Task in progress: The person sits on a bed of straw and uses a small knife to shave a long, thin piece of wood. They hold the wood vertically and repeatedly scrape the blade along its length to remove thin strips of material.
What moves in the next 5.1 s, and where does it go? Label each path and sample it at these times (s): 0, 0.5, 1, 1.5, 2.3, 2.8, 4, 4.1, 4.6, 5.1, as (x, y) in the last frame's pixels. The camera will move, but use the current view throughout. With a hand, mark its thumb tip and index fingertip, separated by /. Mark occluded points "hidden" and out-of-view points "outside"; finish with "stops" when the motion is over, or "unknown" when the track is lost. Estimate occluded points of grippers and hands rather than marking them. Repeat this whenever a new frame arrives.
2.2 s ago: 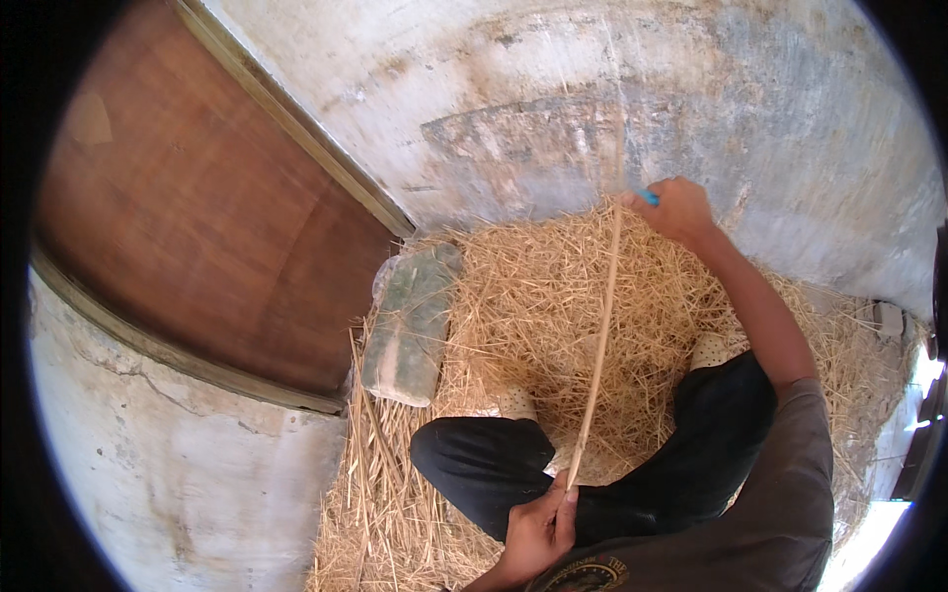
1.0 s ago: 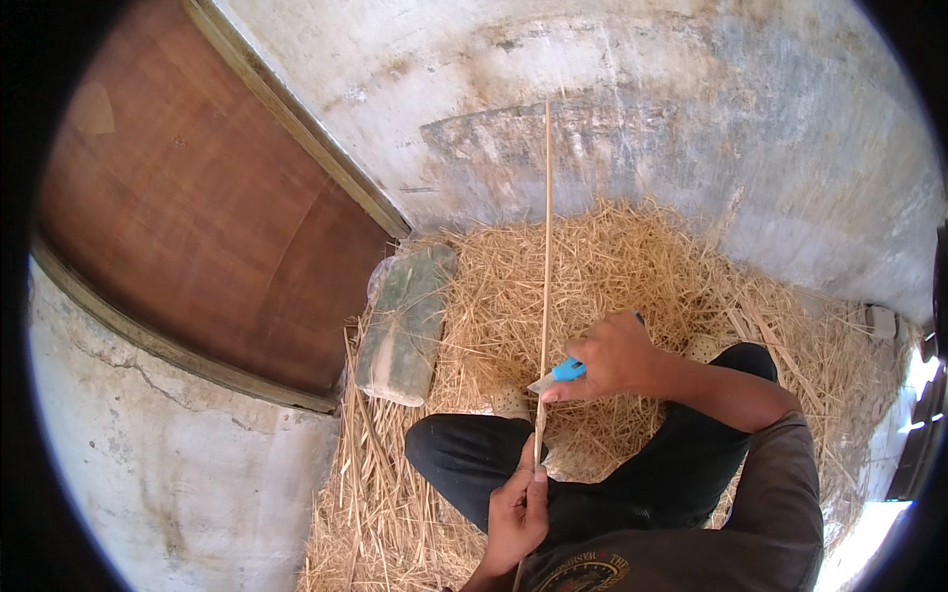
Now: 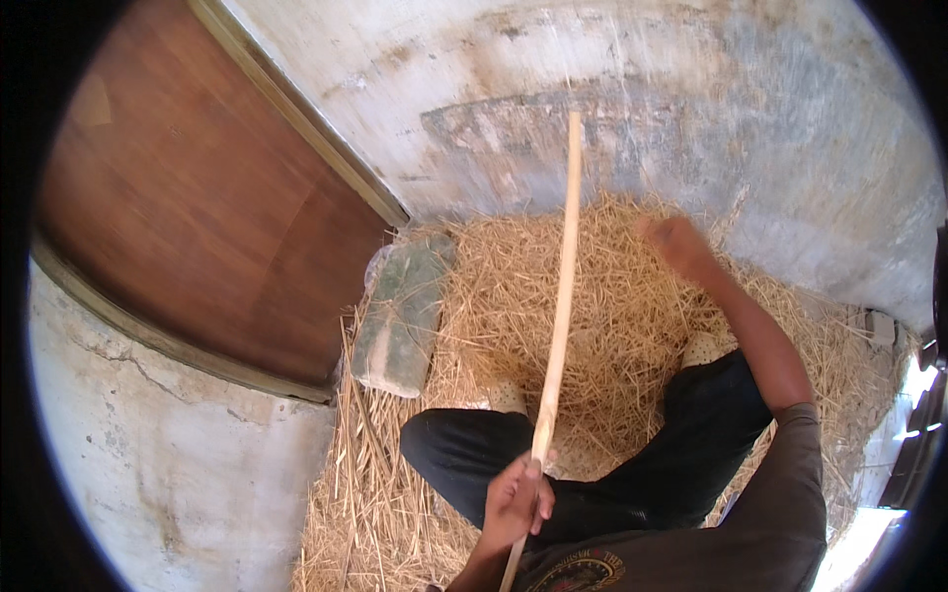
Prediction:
long thin wooden strip: (558, 348) (556, 345) (555, 353) (629, 367) (578, 305) (543, 336) (548, 364) (548, 370) (593, 384) (529, 377)
blue utility knife: (655, 231) (569, 386) (591, 282) (699, 153) (638, 197) (590, 334) (586, 285) (577, 311) (644, 198) (615, 295)
left hand: (530, 466)/(552, 452) (531, 453)/(552, 462) (533, 462)/(551, 471) (572, 502)/(580, 510) (565, 340)/(571, 354) (536, 379)/(550, 393) (555, 427)/(555, 430) (553, 436)/(552, 439) (564, 515)/(565, 516) (532, 464)/(532, 471)
right hand: (635, 227)/(665, 255) (557, 401)/(605, 365) (566, 301)/(609, 292) (683, 129)/(701, 169) (615, 177)/(617, 197) (570, 356)/(612, 333) (562, 323)/(607, 302) (554, 339)/(597, 316) (618, 207)/(652, 219) (588, 304)/(628, 308)

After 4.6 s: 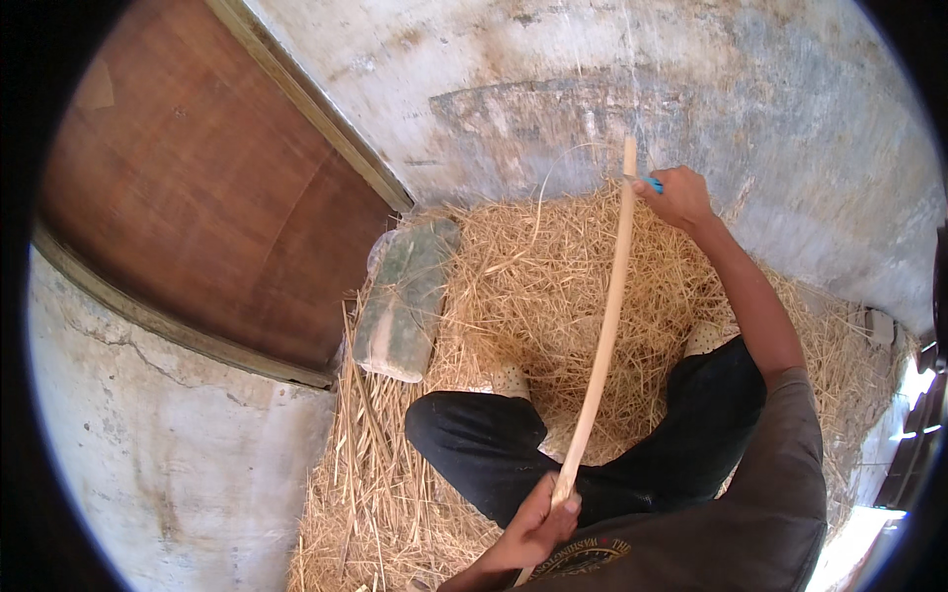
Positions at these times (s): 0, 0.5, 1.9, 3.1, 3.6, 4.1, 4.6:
long thin wooden strip: (603, 363) (539, 356) (560, 350) (546, 346) (551, 352) (542, 344) (556, 369)
blue utility knife: (652, 184) (624, 276) (586, 305) (578, 345) (569, 376) (568, 344) (598, 254)
left hand: (575, 496)/(575, 497) (542, 444)/(541, 451) (559, 454)/(561, 454) (551, 430)/(552, 432) (556, 442)/(554, 445) (548, 432)/(547, 436) (556, 458)/(555, 460)
right hand: (626, 191)/(659, 205) (598, 284)/(636, 290) (567, 327)/(609, 308) (561, 378)/(606, 348) (555, 399)/(599, 362) (555, 375)/(596, 332) (572, 280)/(618, 276)

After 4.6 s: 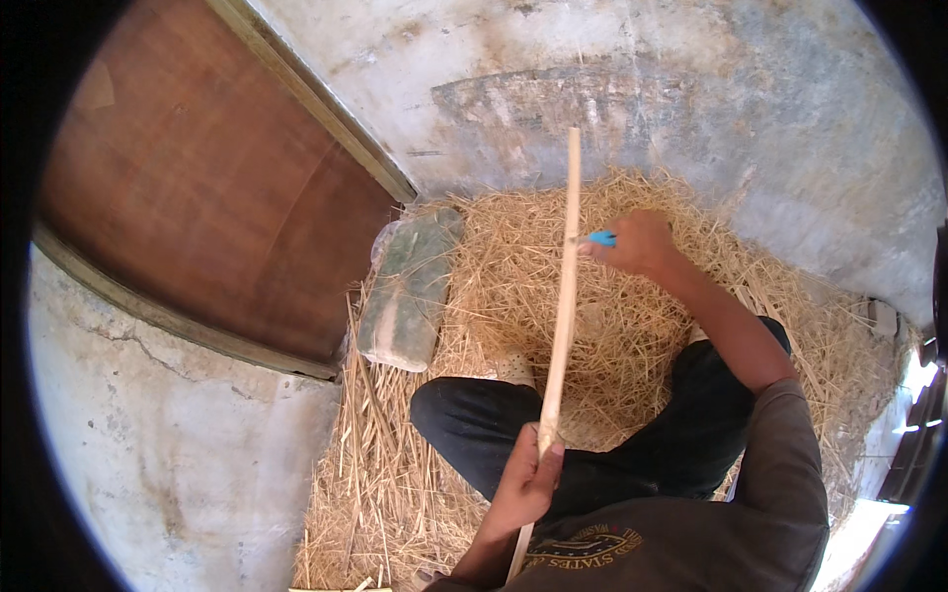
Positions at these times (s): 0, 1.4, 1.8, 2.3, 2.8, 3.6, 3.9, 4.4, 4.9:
long thin wooden strip: (560, 352) (537, 324) (550, 332) (566, 342) (658, 362) (550, 335) (546, 334) (544, 344) (582, 353)
blue utility knife: (600, 238) (573, 341) (568, 354) (601, 259) (713, 162) (564, 374) (567, 357) (569, 330) (621, 223)
left hand: (561, 442)/(560, 444) (530, 405)/(545, 415) (554, 411)/(553, 420) (567, 433)/(567, 437) (589, 533)/(590, 512) (547, 432)/(538, 403) (542, 429)/(535, 401) (532, 431)/(532, 397) (550, 475)/(553, 442)
right hand: (574, 264)/(621, 261) (559, 380)/(601, 348) (554, 367)/(600, 338) (576, 273)/(610, 267) (684, 145)/(709, 182) (552, 401)/(596, 362) (554, 382)/(600, 355) (553, 355)/(596, 325) (599, 228)/(640, 243)

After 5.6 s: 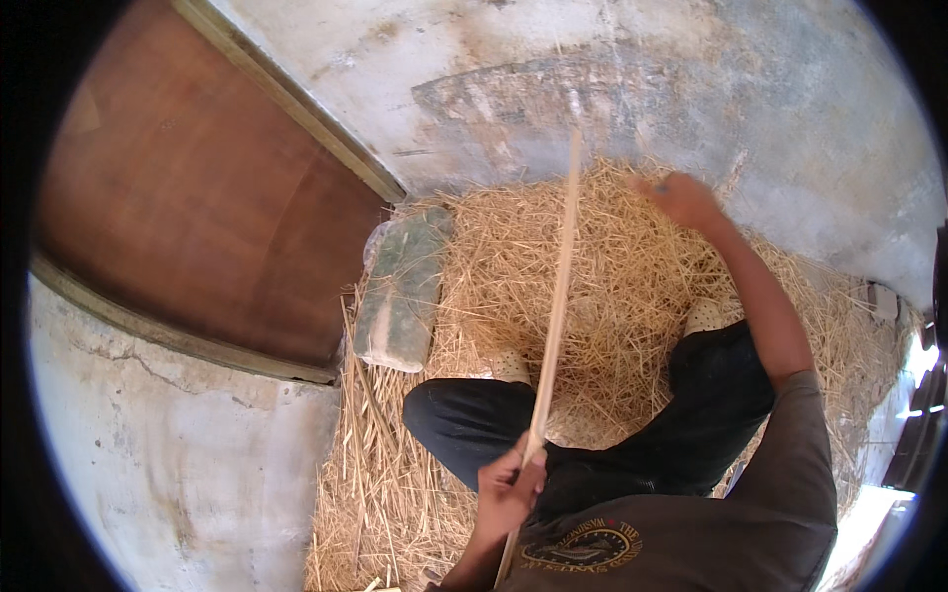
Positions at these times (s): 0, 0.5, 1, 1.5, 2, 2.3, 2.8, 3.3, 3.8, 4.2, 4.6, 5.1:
long thin wooden strip: (551, 352) (531, 329) (538, 341) (534, 335) (577, 358) (595, 362) (537, 335) (525, 340) (534, 344) (532, 348) (531, 358) (542, 357)
blue utility knife: (661, 188) (559, 338) (567, 309) (560, 306) (625, 188) (651, 152) (586, 292) (549, 342) (554, 351) (550, 371) (556, 340) (583, 270)
left hand: (540, 455)/(541, 432) (528, 439)/(525, 409) (537, 448)/(531, 422) (535, 450)/(527, 421) (554, 487)/(550, 454) (558, 509)/(559, 481) (529, 431)/(534, 402) (533, 443)/(523, 412) (529, 447)/(528, 425) (526, 451)/(526, 426) (529, 463)/(522, 424) (530, 464)/(530, 432)
right hand: (630, 187)/(676, 214) (541, 362)/(590, 327) (545, 343)/(593, 319) (539, 340)/(591, 305) (597, 191)/(643, 208) (634, 144)/(671, 170) (562, 313)/(612, 300) (535, 369)/(585, 337) (536, 368)/(587, 339) (535, 373)/(580, 343) (537, 366)/(589, 343) (555, 295)/(603, 292)

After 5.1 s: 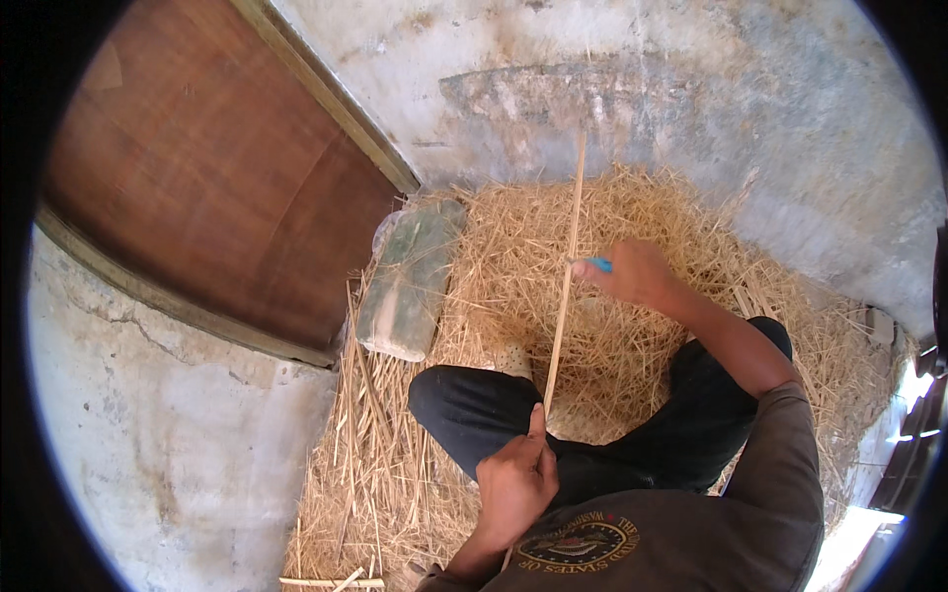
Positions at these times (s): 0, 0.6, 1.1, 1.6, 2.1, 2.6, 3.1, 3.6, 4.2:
long thin wooden strip: (557, 343) (555, 339) (602, 357) (552, 321) (552, 322) (567, 331) (595, 343) (548, 336) (549, 327)
blue utility knife: (598, 265) (591, 276) (662, 173) (586, 322) (582, 289) (582, 306) (636, 186) (633, 230) (582, 285)
left hand: (539, 449)/(541, 417) (543, 444)/(540, 402) (556, 494)/(558, 461) (539, 402)/(547, 381) (552, 412)/(547, 386) (560, 431)/(556, 402) (565, 484)/(563, 455) (536, 442)/(542, 417) (545, 436)/(544, 414)
right hand: (572, 287)/(615, 288) (568, 291)/(616, 284) (641, 167)/(678, 196) (569, 348)/(610, 327) (559, 323)/(603, 304) (565, 317)/(613, 296) (612, 189)/(655, 203) (602, 234)/(646, 249) (556, 324)/(605, 307)

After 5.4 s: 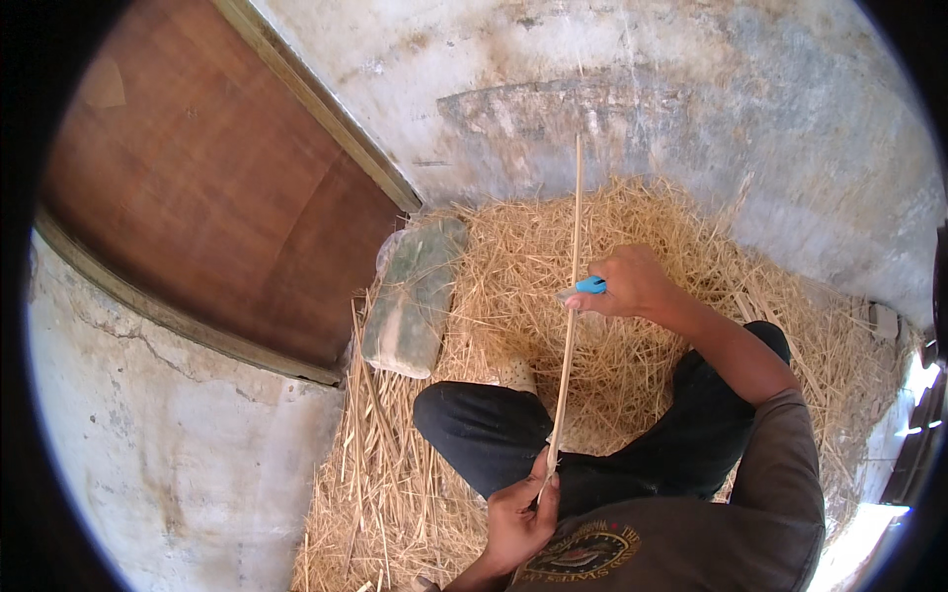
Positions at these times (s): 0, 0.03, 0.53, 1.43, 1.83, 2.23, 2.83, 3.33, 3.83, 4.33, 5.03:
long thin wooden strip: (567, 358) (567, 358) (600, 356) (557, 333) (541, 334) (547, 340) (562, 349) (596, 361) (648, 362) (551, 334) (556, 335)
blue utility knife: (590, 286) (589, 284) (639, 186) (678, 192) (566, 357) (577, 297) (585, 285) (631, 204) (712, 165) (571, 361) (573, 334)
left hand: (554, 482)/(553, 459) (553, 482)/(552, 459) (564, 504)/(562, 477) (538, 467)/(548, 445) (538, 427)/(540, 402) (545, 430)/(547, 408) (556, 445)/(557, 425) (566, 501)/(565, 475) (560, 529)/(567, 516) (546, 421)/(552, 399) (550, 430)/(546, 412)
right hand: (570, 310)/(615, 292) (569, 308)/(615, 290) (612, 195)/(650, 210) (653, 184)/(689, 217) (552, 381)/(598, 345) (554, 337)/(600, 314) (564, 310)/(606, 290) (606, 207)/(648, 221) (679, 152)/(706, 187) (560, 381)/(601, 350) (555, 364)/(601, 335)

